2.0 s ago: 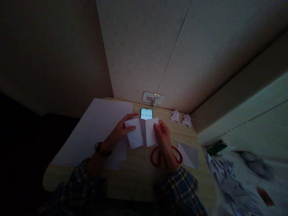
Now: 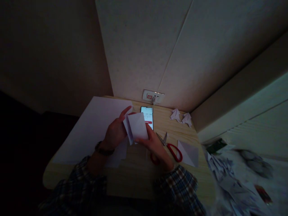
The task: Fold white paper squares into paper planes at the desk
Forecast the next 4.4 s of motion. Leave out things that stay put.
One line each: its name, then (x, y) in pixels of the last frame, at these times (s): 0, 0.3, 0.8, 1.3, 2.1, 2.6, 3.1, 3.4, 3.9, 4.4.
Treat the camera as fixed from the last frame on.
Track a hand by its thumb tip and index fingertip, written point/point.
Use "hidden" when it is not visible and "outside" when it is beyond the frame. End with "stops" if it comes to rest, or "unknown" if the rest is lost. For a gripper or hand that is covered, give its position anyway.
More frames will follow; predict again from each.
creased white paper square: (135, 128) (134, 127) (132, 126) (141, 117) (143, 123) (141, 131) stops
right hand: (134, 139)/(137, 123) (129, 143)/(135, 124) (134, 138)/(137, 129) (145, 128)/(148, 120) (148, 126)/(148, 122) (150, 126)/(148, 126) (154, 127)/(150, 131) (155, 126)/(149, 125) (145, 129)/(143, 132) (144, 129)/(142, 132)

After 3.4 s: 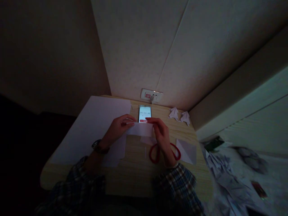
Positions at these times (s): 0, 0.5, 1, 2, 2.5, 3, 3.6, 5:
creased white paper square: (140, 128) (139, 127) (140, 129) (140, 129) (139, 130) (142, 125) (140, 126) (140, 123)
left hand: (137, 124)/(136, 122) (140, 126)/(141, 126) (140, 127)/(140, 130) (135, 122)/(135, 124) (136, 125)/(136, 127) (131, 119)/(131, 116) (140, 128)/(138, 122) (140, 126)/(135, 121)
right hand: (153, 124)/(147, 124) (143, 128)/(142, 131) (143, 128)/(140, 131) (154, 123)/(152, 122) (146, 126)/(146, 131) (154, 123)/(154, 129) (143, 126)/(146, 128) (142, 127)/(146, 125)

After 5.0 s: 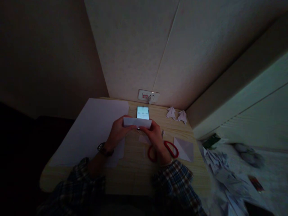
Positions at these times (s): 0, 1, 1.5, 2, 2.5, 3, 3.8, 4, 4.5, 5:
creased white paper square: (137, 123) (137, 125) (138, 128) (139, 129) (137, 126) (138, 127) (137, 125) (138, 127) stops
left hand: (138, 126)/(132, 122) (134, 123)/(134, 125) (136, 126)/(138, 127) (133, 127)/(139, 127) (117, 114)/(122, 113) (136, 125)/(137, 127) (131, 121)/(133, 123) (135, 124)/(138, 125) stops
right hand: (140, 127)/(143, 125) (142, 126)/(141, 124) (141, 127)/(139, 131) (140, 128)/(139, 132) (144, 128)/(141, 132) (142, 126)/(140, 127) (147, 124)/(146, 123) (143, 127)/(140, 128) stops

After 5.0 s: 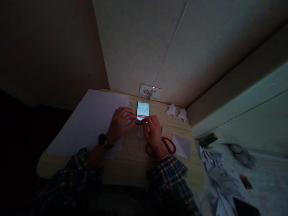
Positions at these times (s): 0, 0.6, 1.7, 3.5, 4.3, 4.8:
left hand: (136, 118)/(136, 119) (127, 112)/(127, 113) (135, 116)/(136, 112) (131, 115)/(130, 106) (129, 111)/(129, 101) (122, 111)/(128, 102)
right hand: (142, 122)/(140, 124) (144, 122)/(141, 124) (139, 121)/(139, 115) (151, 117)/(147, 116) (150, 117)/(146, 117) (155, 116)/(152, 114)

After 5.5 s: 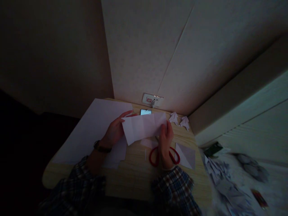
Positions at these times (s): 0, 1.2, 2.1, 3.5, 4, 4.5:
creased white paper square: (144, 127) (141, 129) (138, 125) (141, 130) (141, 130) (139, 129)
left hand: (127, 119)/(132, 112) (135, 121)/(134, 119) (135, 120)/(133, 120) (135, 121)/(139, 123) (137, 124)/(138, 117) (136, 125)/(138, 123)
right hand: (163, 124)/(161, 121) (151, 125)/(151, 126) (151, 126)/(156, 116) (148, 127)/(149, 127) unknown

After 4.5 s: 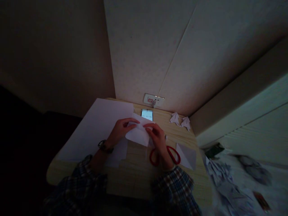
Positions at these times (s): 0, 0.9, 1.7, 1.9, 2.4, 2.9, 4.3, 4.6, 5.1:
creased white paper square: (140, 129) (143, 123) (143, 128) (143, 127) (142, 128) (142, 129) (140, 133) stops
left hand: (137, 125)/(139, 123) (139, 124)/(139, 122) (139, 125)/(139, 119) (140, 125)/(139, 121) (140, 125)/(139, 124) (141, 127)/(136, 127) (141, 127)/(142, 129) stops
right hand: (147, 128)/(144, 127) (151, 126)/(149, 125) (156, 129)/(149, 129) (151, 127)/(151, 121) (150, 128)/(149, 124) (148, 128)/(150, 123) (146, 129)/(144, 127) (147, 130)/(143, 127) (148, 135)/(141, 129)

